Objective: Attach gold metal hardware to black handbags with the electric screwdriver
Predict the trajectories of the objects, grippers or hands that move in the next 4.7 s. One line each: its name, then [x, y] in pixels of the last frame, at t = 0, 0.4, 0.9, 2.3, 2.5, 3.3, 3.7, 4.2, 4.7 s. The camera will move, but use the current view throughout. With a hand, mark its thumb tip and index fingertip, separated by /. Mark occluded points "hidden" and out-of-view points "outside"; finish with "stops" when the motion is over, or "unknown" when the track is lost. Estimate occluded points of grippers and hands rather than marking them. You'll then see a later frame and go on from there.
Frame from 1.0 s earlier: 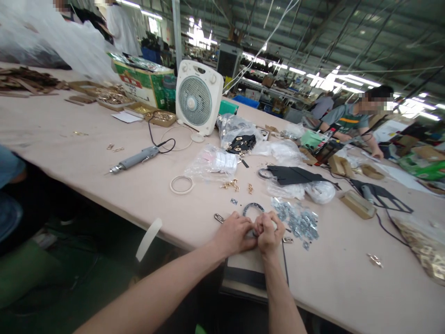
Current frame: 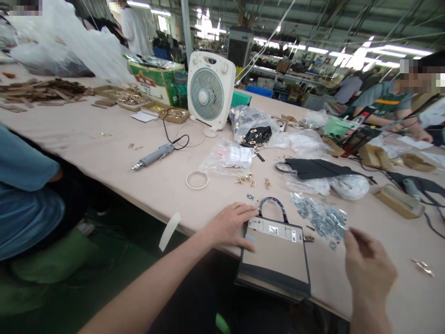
gray cylindrical pressing tool: [365, 266] [367, 266] [367, 266] hidden hidden [257, 211] [254, 214] [259, 223] [249, 227]
left hand: [255, 252]/[260, 214] [252, 253]/[258, 216] [254, 250]/[259, 221] [253, 239]/[253, 231] [255, 236]/[253, 231] [256, 231]/[252, 228] [256, 232]/[251, 228] [257, 237]/[256, 223] [255, 237]/[251, 226]
right hand: [346, 233]/[351, 228] [249, 239]/[246, 238] [268, 226]/[266, 221] unknown

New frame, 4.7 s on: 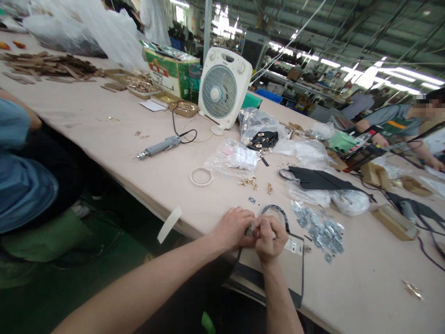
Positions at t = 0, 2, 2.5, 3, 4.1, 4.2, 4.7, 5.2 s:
gray cylindrical pressing tool: [256, 231] hidden hidden hidden [380, 291] stops
strip of masking tape: [169, 225] [169, 225] [167, 225] hidden [222, 256] [223, 248] [233, 262] [234, 266]
left hand: [255, 241]/[253, 230] [257, 224]/[260, 211] [148, 217]/[152, 216] [194, 242]/[191, 253] [230, 256]/[221, 266] [227, 250]/[217, 260] [248, 264]/[239, 277] [245, 268]/[243, 278]
right hand: [263, 221]/[256, 233] [396, 270]/[417, 277] unknown

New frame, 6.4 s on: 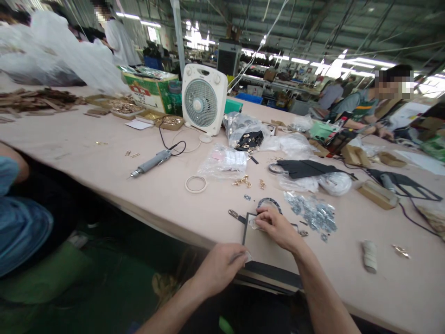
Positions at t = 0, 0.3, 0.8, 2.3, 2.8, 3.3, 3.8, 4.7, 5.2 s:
strip of masking tape: [246, 256] [247, 254] [244, 252] [246, 243] [249, 255] [262, 269] [268, 258] stops
left hand: [247, 258]/[250, 264] [247, 255]/[250, 261] [246, 255]/[249, 259] [244, 248]/[243, 222] [249, 261]/[256, 230] [264, 270]/[264, 282] [270, 251]/[269, 256] [269, 251]/[267, 262] [270, 251]/[267, 262]
right hand: [257, 220]/[256, 224] [255, 220]/[255, 223] [254, 219]/[253, 221] [274, 226]/[272, 218] [254, 260]/[247, 255] [270, 272]/[265, 274] [311, 245]/[306, 245] [294, 230]/[290, 233] [293, 230]/[289, 231]

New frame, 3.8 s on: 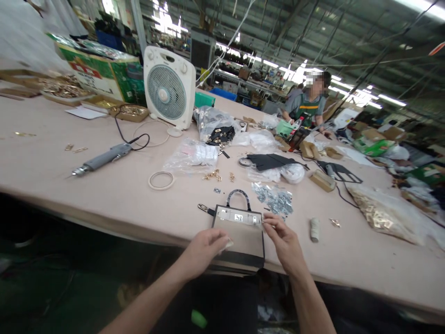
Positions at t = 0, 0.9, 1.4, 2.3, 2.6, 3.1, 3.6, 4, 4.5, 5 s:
strip of masking tape: [227, 245] [227, 245] [227, 245] [225, 241] [227, 246] [225, 244] [231, 250] [235, 258] [218, 242] [219, 244]
left hand: [228, 238]/[229, 243] [230, 238]/[228, 249] [230, 238]/[229, 249] [230, 245]/[222, 217] [228, 249]/[227, 221] [230, 251]/[234, 240] [233, 252]/[235, 260] [235, 254]/[235, 267] [219, 238]/[220, 250] [219, 239]/[219, 251]
right hand: [265, 227]/[262, 228] [254, 216]/[252, 220] [254, 217]/[251, 218] [257, 213]/[256, 209] [237, 242]/[231, 230] [234, 250]/[225, 244] [237, 254]/[232, 253] [241, 256]/[239, 258] [252, 225]/[249, 225] [238, 213]/[236, 218]

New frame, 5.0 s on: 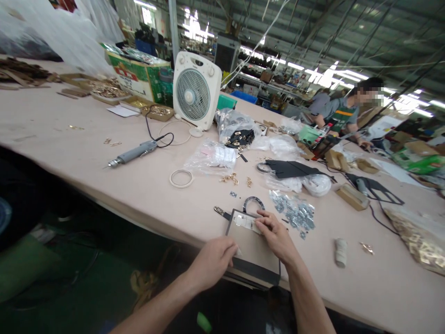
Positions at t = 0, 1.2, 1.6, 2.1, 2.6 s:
strip of masking tape: [237, 251] [184, 235] [161, 214] [160, 214] [161, 218]
left hand: [237, 246]/[236, 259] [189, 222]/[191, 219] [167, 211]/[164, 206] [165, 210]/[147, 198] [250, 216]/[246, 208]
right hand: [258, 222]/[255, 226] [255, 217]/[253, 215] [261, 218]/[256, 213] [268, 221]/[262, 211] [269, 225]/[263, 211]

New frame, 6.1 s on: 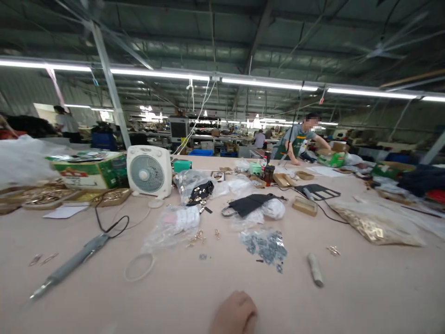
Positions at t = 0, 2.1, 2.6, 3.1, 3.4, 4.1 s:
black handbag panel with handle: [248, 204] [240, 297] [233, 320] [226, 325] [224, 322] [237, 303]
left hand: [249, 317]/[255, 318] [191, 243]/[217, 245] [216, 295]/[216, 277] [209, 303]/[214, 294] [209, 304]/[213, 294] [206, 301]/[210, 290]

